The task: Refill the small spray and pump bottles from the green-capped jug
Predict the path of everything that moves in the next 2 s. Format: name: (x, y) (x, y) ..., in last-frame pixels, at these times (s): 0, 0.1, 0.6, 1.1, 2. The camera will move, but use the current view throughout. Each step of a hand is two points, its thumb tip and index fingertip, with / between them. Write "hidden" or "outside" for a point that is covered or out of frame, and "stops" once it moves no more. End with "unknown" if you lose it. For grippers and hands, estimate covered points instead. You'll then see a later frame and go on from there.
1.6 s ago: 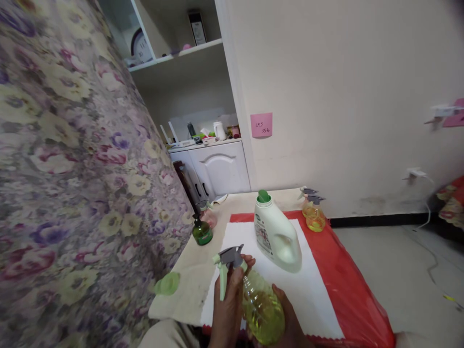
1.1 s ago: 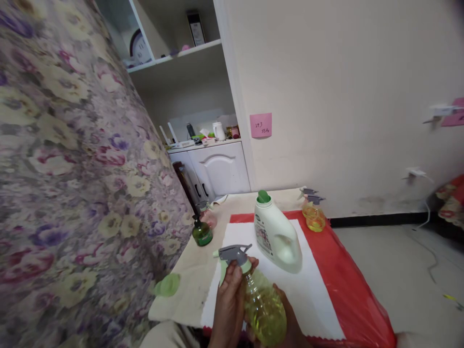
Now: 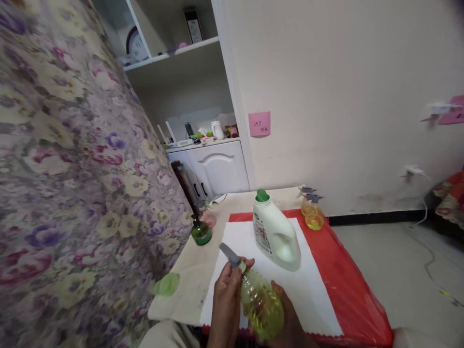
yellow spray bottle with grey trigger head: (260, 304) (261, 303) (256, 292) (261, 292) (259, 276)
left hand: (240, 266)/(245, 261) (241, 266)/(246, 262) (242, 262)/(246, 261) (250, 265)/(251, 260) (267, 281)/(254, 258)
right hand: (270, 279)/(249, 293) (269, 280)/(249, 299) (266, 281)/(258, 278) unknown

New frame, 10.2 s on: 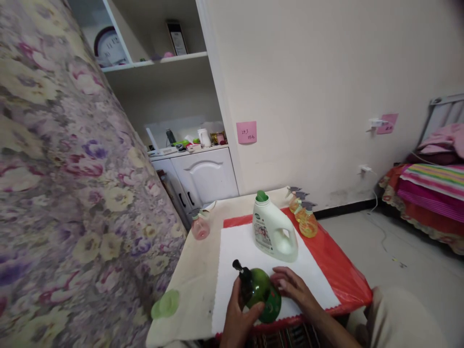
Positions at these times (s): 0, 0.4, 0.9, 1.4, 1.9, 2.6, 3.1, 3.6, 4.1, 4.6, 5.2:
dark green round bottle: (262, 295) (274, 307) (274, 327) (276, 326) (278, 327) (279, 325) (279, 325) (282, 325) stops
black pump head with tube: (243, 272) (255, 274) (253, 284) (253, 282) (256, 283) (256, 283) (257, 283) (259, 284) (261, 284) (264, 284) (260, 284)
left hand: (260, 302)/(248, 273) (269, 310)/(256, 272) (253, 288)/(260, 276) (261, 287)/(258, 280) (262, 292)/(260, 283) (260, 289)/(260, 276) (265, 293)/(259, 279) (266, 295)/(259, 278) (266, 296)/(260, 275) (266, 296)/(264, 278) (268, 298)/(265, 282)
right hand: (282, 280)/(274, 273) (289, 293)/(273, 290) (287, 301)/(264, 313) (291, 313)/(271, 297) (292, 313)/(269, 299) (296, 313)/(271, 294) (294, 319)/(271, 294) (298, 319)/(272, 296) (298, 318)/(272, 296) (302, 322)/(273, 296) (301, 322)/(273, 295)

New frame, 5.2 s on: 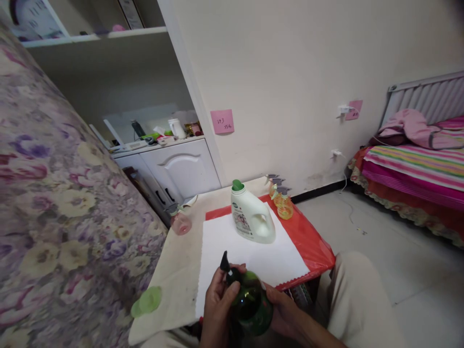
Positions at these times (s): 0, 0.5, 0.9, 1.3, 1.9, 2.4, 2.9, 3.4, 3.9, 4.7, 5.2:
dark green round bottle: (252, 304) (252, 303) (251, 304) (253, 301) (256, 284) (251, 259) (245, 257) stops
black pump head with tube: (229, 270) (229, 269) (222, 263) (211, 264) (193, 261) (217, 261) (221, 263) stops
left hand: (238, 281)/(237, 267) (236, 279)/(234, 265) (232, 272)/(227, 258) (220, 268)/(212, 254) (199, 260)/(197, 254) (225, 260)/(221, 262) (227, 260)/(225, 268) (228, 262)/(226, 268) (225, 262)/(222, 264) (221, 263)/(220, 266) (219, 265)/(219, 266)
right hand: (269, 296)/(247, 277) (269, 296)/(248, 278) (270, 306)/(249, 279) (271, 310)/(248, 278) (271, 299)/(257, 265) (253, 273)/(256, 246) (246, 273)/(252, 246) (250, 275)/(254, 246) (269, 225)/(272, 216) (254, 214)/(259, 218) (262, 216)/(265, 216)

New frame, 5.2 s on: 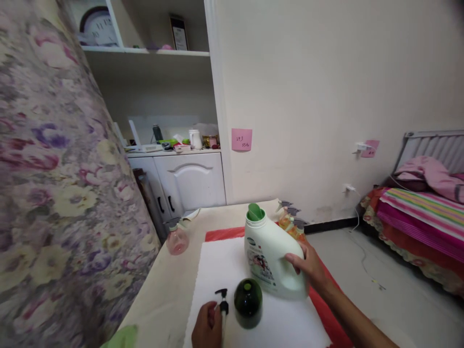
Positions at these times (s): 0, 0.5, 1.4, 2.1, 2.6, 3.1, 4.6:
pale detergent jug with green spout: (273, 255) (307, 287) (315, 291) (315, 288) (312, 287) (312, 282) (311, 280)
left hand: (219, 306)/(218, 307) (221, 309)/(221, 303) (251, 292)/(251, 280) (252, 293)/(253, 284) (253, 292)/(255, 281) stops
right hand: (285, 255)/(286, 254) (313, 279)/(313, 275) (312, 289)/(296, 264) (306, 289)/(293, 263) (305, 288)/(289, 260) (303, 287)/(290, 263) (299, 286)/(290, 266)

